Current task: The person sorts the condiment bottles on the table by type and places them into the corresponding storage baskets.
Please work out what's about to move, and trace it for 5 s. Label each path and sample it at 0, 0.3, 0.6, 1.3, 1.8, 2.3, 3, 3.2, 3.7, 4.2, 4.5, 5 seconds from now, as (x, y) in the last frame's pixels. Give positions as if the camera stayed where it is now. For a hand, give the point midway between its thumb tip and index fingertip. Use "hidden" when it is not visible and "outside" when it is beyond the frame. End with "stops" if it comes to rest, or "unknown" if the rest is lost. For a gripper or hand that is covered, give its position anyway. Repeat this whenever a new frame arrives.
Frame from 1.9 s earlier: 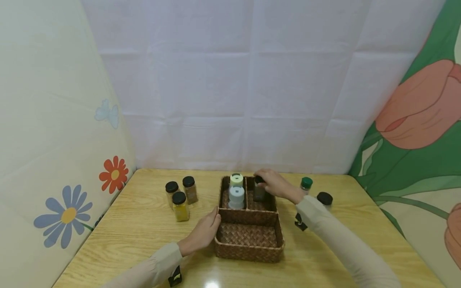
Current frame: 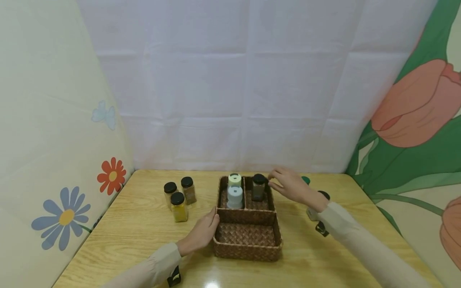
right hand: (277, 183) (282, 185) (289, 187) (302, 190) (309, 193) (314, 195) (322, 196) (322, 197) stops

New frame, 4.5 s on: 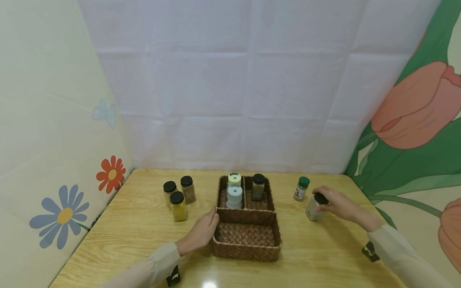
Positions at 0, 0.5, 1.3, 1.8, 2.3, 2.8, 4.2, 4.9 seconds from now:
black-lidded jar of white seasoning: (316, 206) (316, 206) (313, 203) (312, 201) (309, 198) (306, 195) (294, 185) (286, 184)
right hand: (324, 201) (323, 201) (321, 195) (319, 193) (316, 191) (313, 186) (302, 174) (293, 174)

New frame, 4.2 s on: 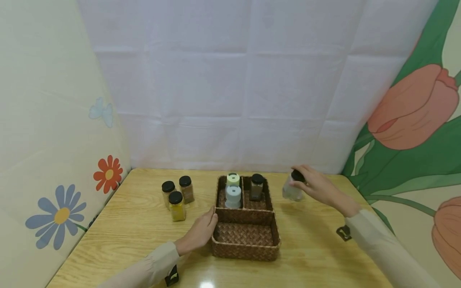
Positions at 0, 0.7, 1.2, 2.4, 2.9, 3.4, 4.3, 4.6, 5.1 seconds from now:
black-lidded jar of white seasoning: (293, 185) (285, 183) (279, 183) (262, 191) (260, 195) stops
right hand: (300, 175) (292, 174) (285, 174) (267, 186) (264, 190) stops

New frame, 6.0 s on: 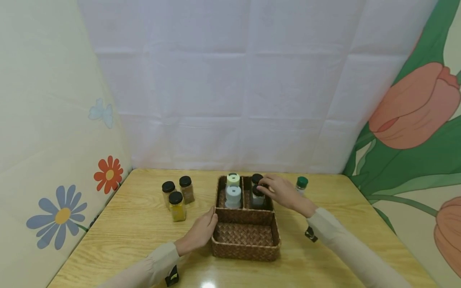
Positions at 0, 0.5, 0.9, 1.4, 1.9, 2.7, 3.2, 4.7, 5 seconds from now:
right hand: (267, 189) (277, 183) (288, 180) (300, 180) (304, 179) (308, 181) (308, 181) (308, 176) (309, 175)

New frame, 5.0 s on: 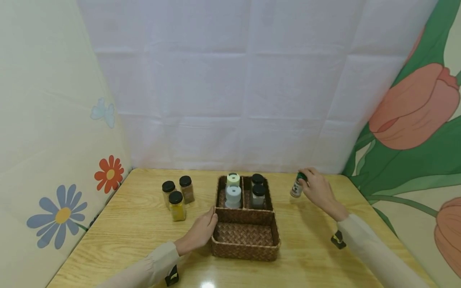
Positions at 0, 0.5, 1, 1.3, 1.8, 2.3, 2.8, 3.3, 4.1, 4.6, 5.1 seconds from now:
small green-capped spice bottle: (298, 185) (297, 185) (291, 187) (286, 190) (280, 191) (269, 195) (263, 199) (259, 201) stops
right hand: (309, 175) (307, 175) (301, 179) (296, 181) (289, 183) (278, 186) (271, 192) (266, 197) (264, 201) stops

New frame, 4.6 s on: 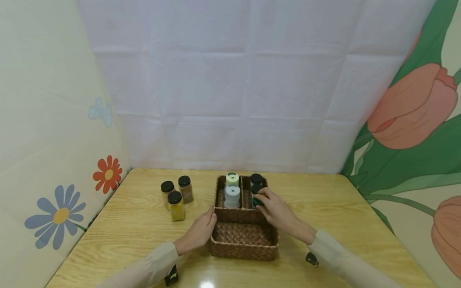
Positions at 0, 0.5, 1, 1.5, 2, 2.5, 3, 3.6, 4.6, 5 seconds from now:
left hand: (225, 208) (225, 208) (225, 208) (224, 209) (225, 209) (224, 208) (226, 208) (224, 203) (194, 190) (191, 192)
right hand: (264, 202) (265, 204) (270, 203) (276, 203) (276, 203) (278, 205) stops

